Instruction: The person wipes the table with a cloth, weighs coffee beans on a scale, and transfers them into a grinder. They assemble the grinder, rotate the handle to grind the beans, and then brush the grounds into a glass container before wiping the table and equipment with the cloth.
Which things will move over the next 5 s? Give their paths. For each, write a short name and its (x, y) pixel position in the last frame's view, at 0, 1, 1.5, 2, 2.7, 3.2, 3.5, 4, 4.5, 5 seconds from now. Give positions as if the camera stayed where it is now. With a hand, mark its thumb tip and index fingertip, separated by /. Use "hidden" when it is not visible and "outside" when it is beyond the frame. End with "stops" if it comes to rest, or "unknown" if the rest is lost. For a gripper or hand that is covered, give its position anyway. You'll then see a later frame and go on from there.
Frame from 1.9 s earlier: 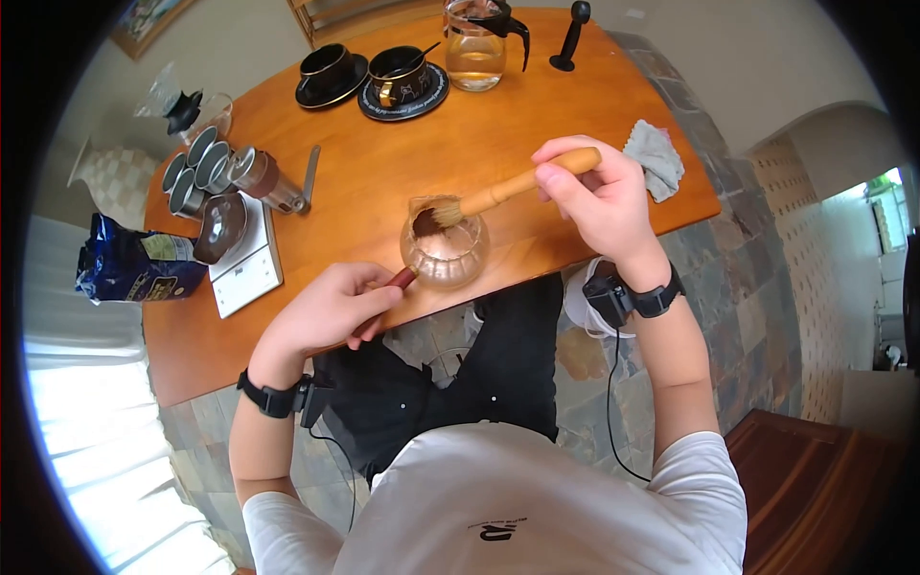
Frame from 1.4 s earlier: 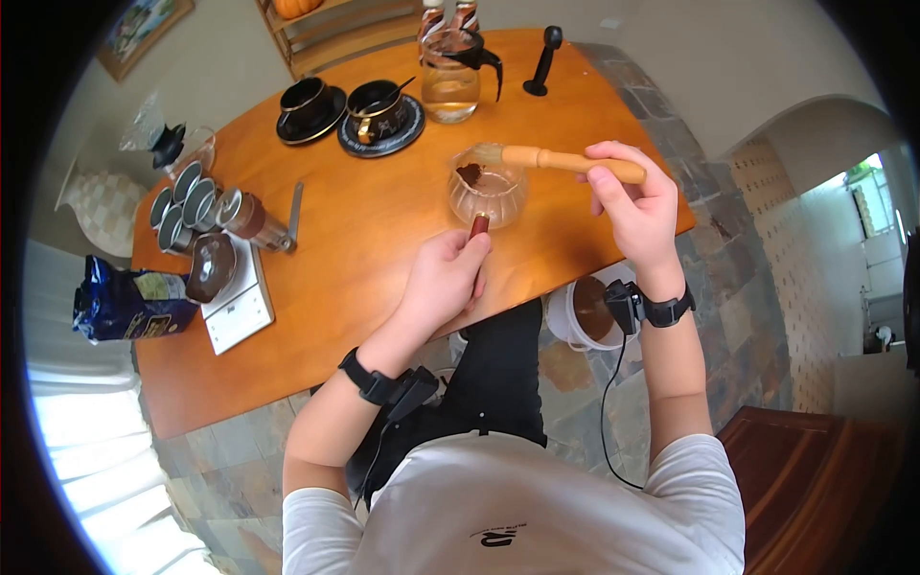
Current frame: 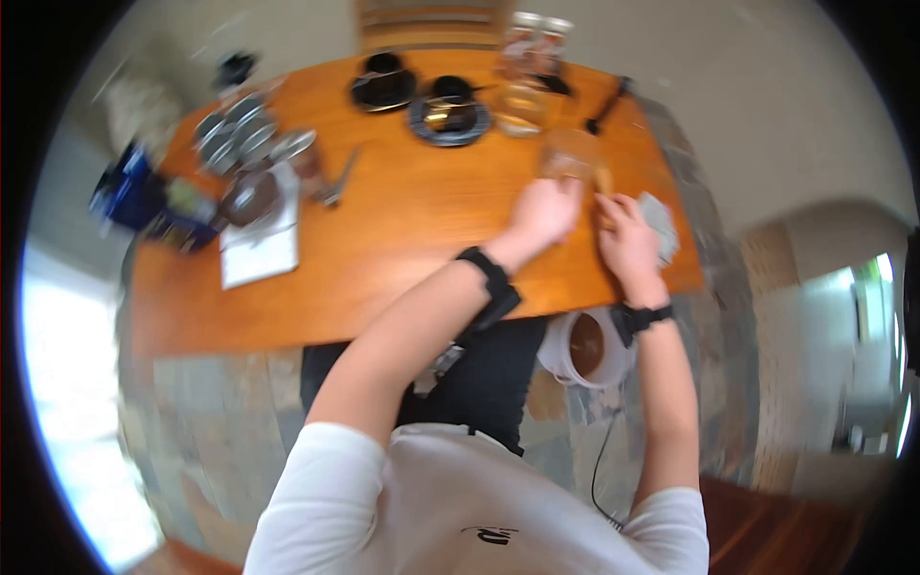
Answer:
blue coffee bean bag: (151, 201) (151, 201) (151, 201) (151, 201) (151, 201) (154, 203) (160, 205) (170, 216) (152, 216) (160, 220)
left hand: (576, 186)/(569, 212) (493, 255)/(488, 267) (346, 244)/(337, 259) (359, 251)/(350, 261) (245, 241)/(243, 240) (107, 156)/(107, 149) (117, 174)/(118, 169) (146, 196)/(146, 194) (124, 192)/(121, 204) (129, 251)/(133, 241)
right hand: (607, 220)/(601, 199) (634, 253)/(632, 239) (428, 232)/(417, 228) (359, 145)/(356, 152) (364, 154)/(364, 162) stops

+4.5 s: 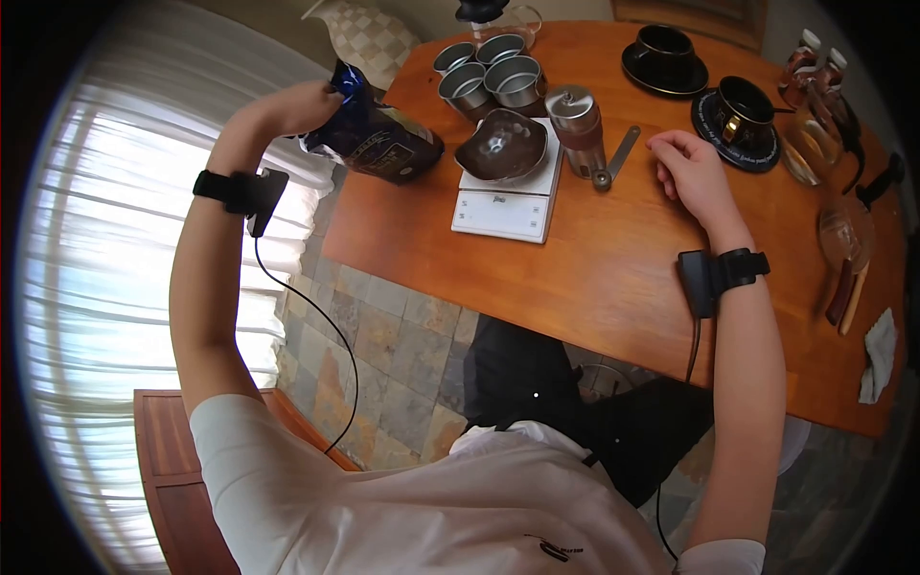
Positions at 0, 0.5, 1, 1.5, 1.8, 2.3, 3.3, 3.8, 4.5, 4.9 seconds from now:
blue coffee bean bag: (374, 132) (382, 139) (356, 159) (350, 169) (344, 170) (345, 180) (365, 195) (370, 160) (368, 147) (365, 144)
left hand: (335, 104)/(331, 115) (333, 166)/(342, 156) (301, 153)/(306, 149) (308, 157)/(317, 162) (311, 173)/(317, 181) (312, 128)/(327, 143) (334, 167)/(349, 181) (351, 130)/(350, 141) (332, 115)/(335, 117) (322, 108)/(326, 124)

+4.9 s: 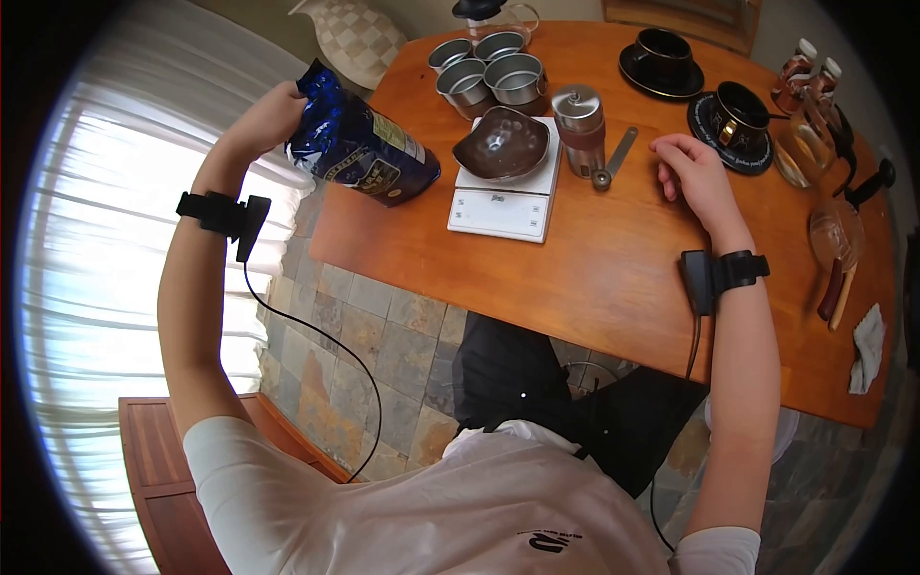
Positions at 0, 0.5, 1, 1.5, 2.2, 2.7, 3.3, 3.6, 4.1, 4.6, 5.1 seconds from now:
left hand: (316, 101)/(319, 118) (315, 103)/(317, 116) (305, 94)/(303, 100) (309, 90)/(311, 95) (296, 76)/(301, 87) (295, 61)/(288, 70) (292, 51)/(285, 63) (291, 52)/(280, 64) (399, 53)/(387, 73) (529, 130)/(518, 131) (511, 125)/(510, 121)

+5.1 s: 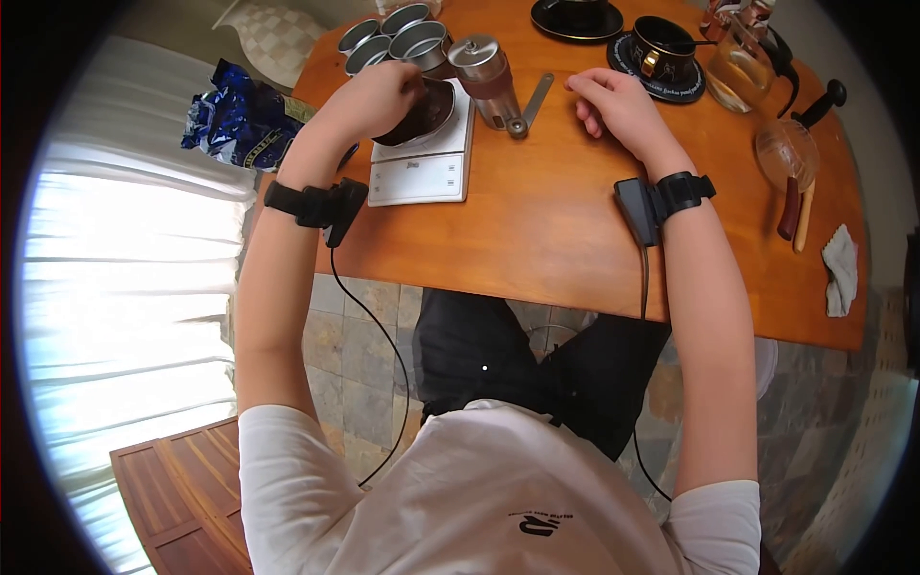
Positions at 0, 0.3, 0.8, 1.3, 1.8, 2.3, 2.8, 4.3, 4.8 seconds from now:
steel hand grinder with brown grip: (486, 82) (486, 82) (486, 82) (486, 82) (496, 69) (505, 82) (574, 142) (587, 143) (591, 149)
round steel grinder lid: (473, 52) (473, 52) (473, 52) (473, 52) (484, 50) (492, 61) (571, 119) (576, 108) (571, 104)
left hand: (415, 89)/(415, 86) (402, 91)/(415, 93) (393, 96)/(423, 78) (426, 42)/(407, 42) (504, 90)/(461, 78) (507, 99)/(468, 76) (573, 169)/(555, 109) (581, 182)/(573, 144) (584, 187)/(569, 164)
right hand: (571, 79)/(566, 90) (573, 81)/(566, 91) (573, 81)/(566, 91) (571, 83)/(566, 92) (577, 78)/(570, 88) (580, 81)/(574, 92) (578, 71)/(578, 89) (538, 146)/(569, 79) (558, 141)/(550, 73)

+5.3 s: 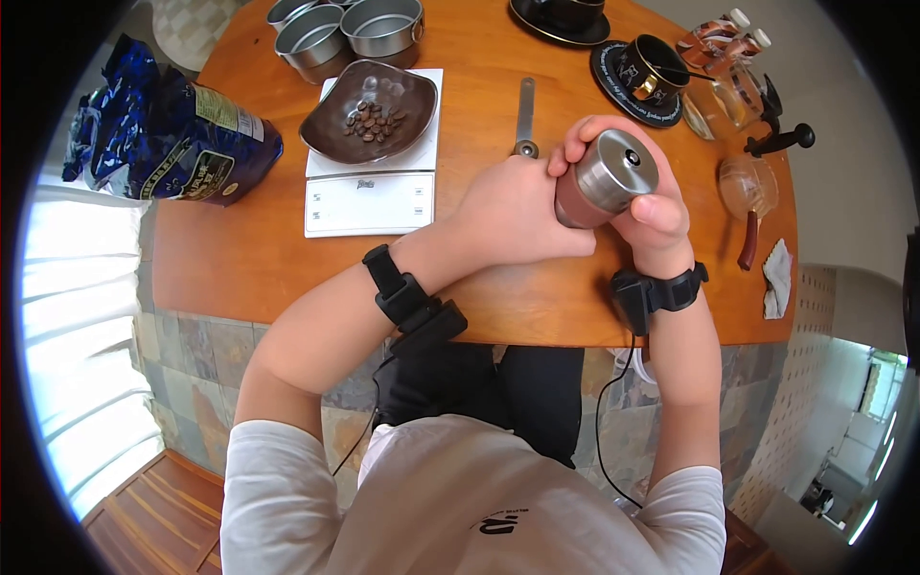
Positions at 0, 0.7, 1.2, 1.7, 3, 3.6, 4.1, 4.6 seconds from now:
steel hand grinder with brown grip: (592, 187) (575, 168) (577, 196) (578, 201) (591, 165) stops
round steel grinder lid: (627, 160) (627, 113) (595, 146) (592, 142) (569, 130) stops
left hand: (582, 237)/(559, 203) (578, 213)/(568, 173) (576, 205)/(586, 157) (587, 221)/(596, 166) (579, 206)/(565, 161) (567, 206)/(561, 194) (564, 209)/(561, 187) (565, 206)/(560, 180)
right hand: (642, 203)/(579, 127) (617, 122)/(612, 89) (584, 156)/(574, 124) (578, 161)/(576, 121) (663, 91)/(657, 67) (379, 110)/(349, 105) (377, 128)/(365, 122) (359, 115)/(355, 111)

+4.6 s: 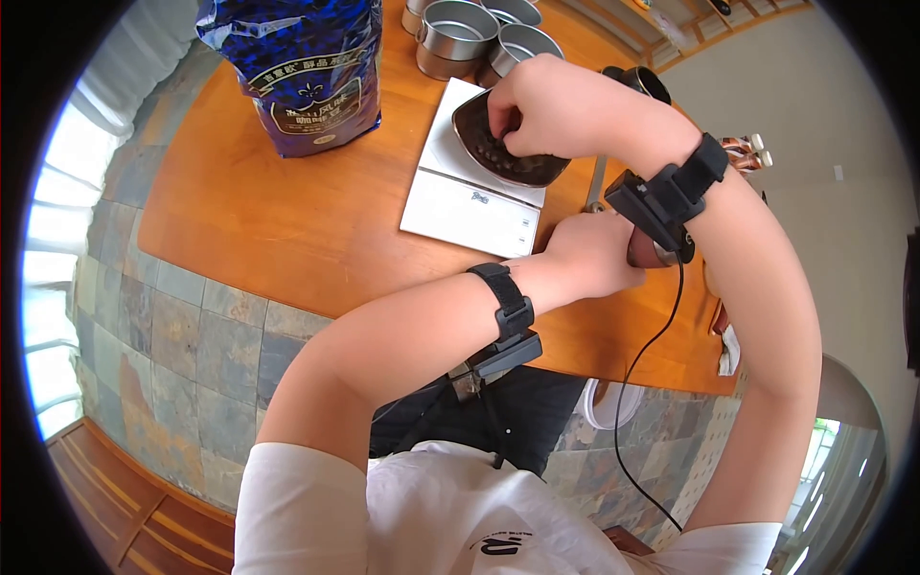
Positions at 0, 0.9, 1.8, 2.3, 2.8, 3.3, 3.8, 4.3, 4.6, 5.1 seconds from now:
steel hand grinder with brown grip: (650, 247) (652, 243) (650, 243) (650, 241) (654, 243) (662, 235) (669, 230) (650, 240) (651, 242) (656, 284)
left hand: (631, 268)/(628, 248) (642, 272)/(632, 235) (638, 274)/(631, 235) (640, 274)/(630, 235) (641, 272)/(630, 235) (661, 276)/(669, 243) (609, 269)/(619, 243) (641, 274)/(637, 234) (645, 277)/(638, 242) (640, 311)/(649, 286)
right hand: (522, 138)/(509, 130) (713, 229)/(709, 218) (712, 241)/(700, 227) (706, 230)/(700, 215) (716, 194)/(715, 185) (538, 145)/(523, 147) (540, 147)/(525, 140) (714, 226)/(712, 217) (715, 227)/(710, 219) (638, 239)/(647, 204)

